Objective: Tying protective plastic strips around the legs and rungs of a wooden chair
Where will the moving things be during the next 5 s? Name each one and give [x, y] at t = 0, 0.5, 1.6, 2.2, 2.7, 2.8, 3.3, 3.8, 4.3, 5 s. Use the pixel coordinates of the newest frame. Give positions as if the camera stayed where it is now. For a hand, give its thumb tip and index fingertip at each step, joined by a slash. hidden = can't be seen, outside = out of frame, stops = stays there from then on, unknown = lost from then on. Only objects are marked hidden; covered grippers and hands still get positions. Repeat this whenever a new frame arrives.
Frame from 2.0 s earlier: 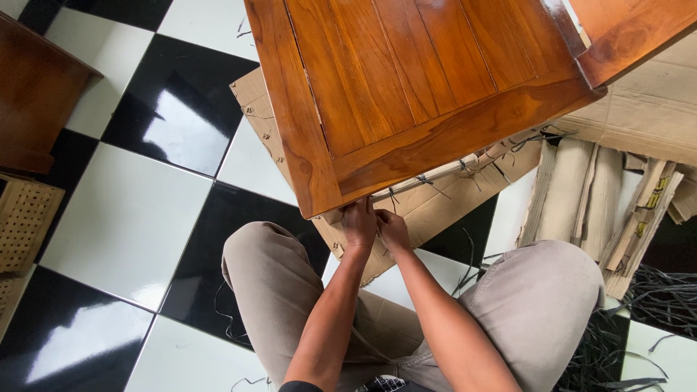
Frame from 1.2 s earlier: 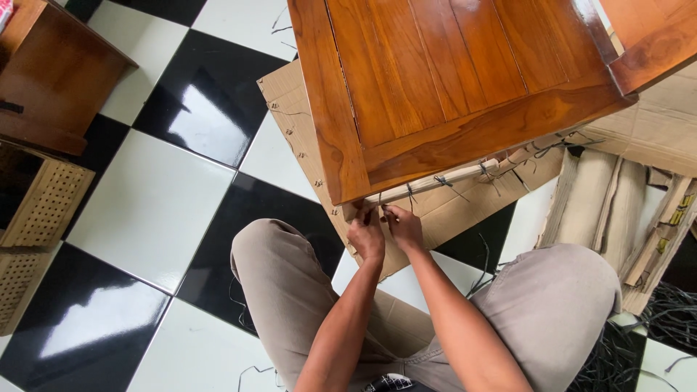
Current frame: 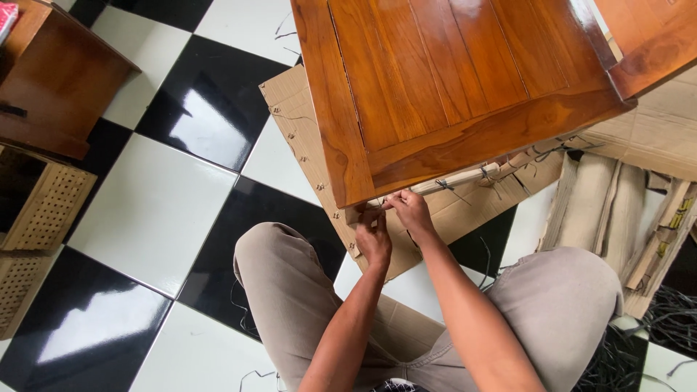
right hand: [389, 197]/[386, 202] [390, 179]/[390, 185] [387, 210]/[387, 211] [384, 219]/[384, 213] [392, 221]/[396, 207] [392, 221]/[394, 208] [385, 218]/[380, 216] [387, 226]/[385, 226] [386, 225]/[382, 226] [380, 208]/[378, 212]

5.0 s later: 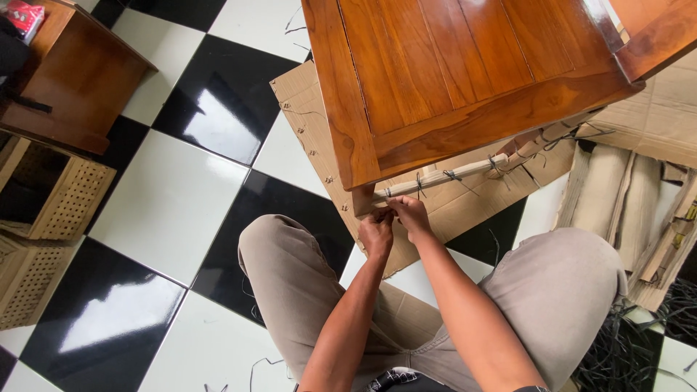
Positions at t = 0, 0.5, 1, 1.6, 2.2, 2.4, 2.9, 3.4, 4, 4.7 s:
left hand: [391, 214]/[391, 209] [392, 215]/[389, 215] [387, 203]/[387, 206] [385, 200]/[388, 207] [386, 198]/[384, 206] [385, 196]/[383, 204] [383, 193]/[382, 199] [382, 194]/[381, 200] [385, 200]/[382, 204] [383, 200]/[381, 203]

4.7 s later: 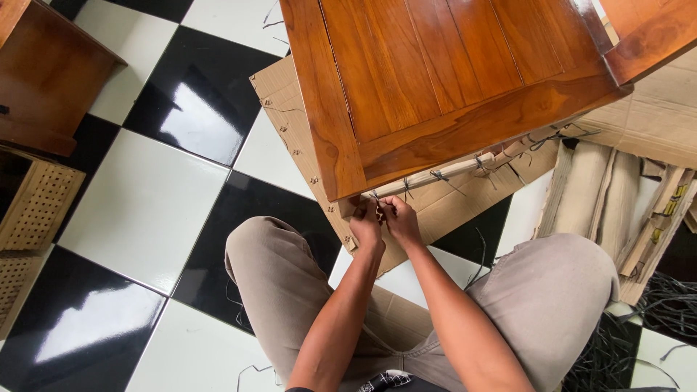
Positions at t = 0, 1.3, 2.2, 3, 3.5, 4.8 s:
right hand: [380, 205]/[375, 205] [381, 210]/[382, 211] [379, 220]/[379, 217] [381, 215]/[378, 214] [379, 206]/[380, 196] [379, 197]/[383, 198]

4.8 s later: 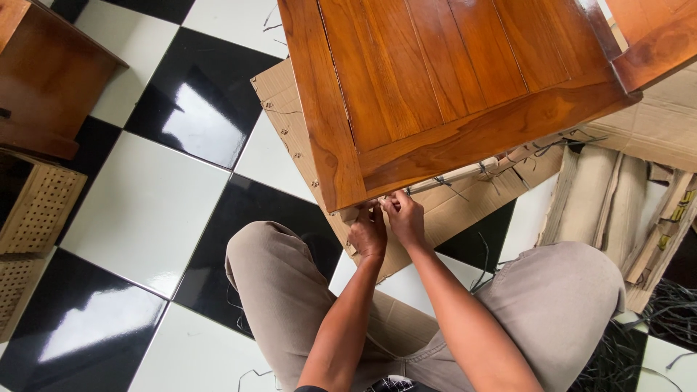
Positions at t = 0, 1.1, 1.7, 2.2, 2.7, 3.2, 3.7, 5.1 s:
left hand: [376, 209]/[375, 207] [378, 211]/[372, 208] [379, 214]/[379, 212] [379, 213]/[378, 211] [376, 213]/[376, 213] [376, 214]/[376, 213] [376, 216]/[378, 216] [337, 207]/[332, 196]
right hand: [383, 201]/[387, 202] [382, 208]/[380, 206] [384, 210]/[381, 208] [384, 210]/[382, 209] [382, 207]/[381, 205] [391, 200]/[394, 196] [391, 197]/[398, 195] [448, 169]/[466, 144]

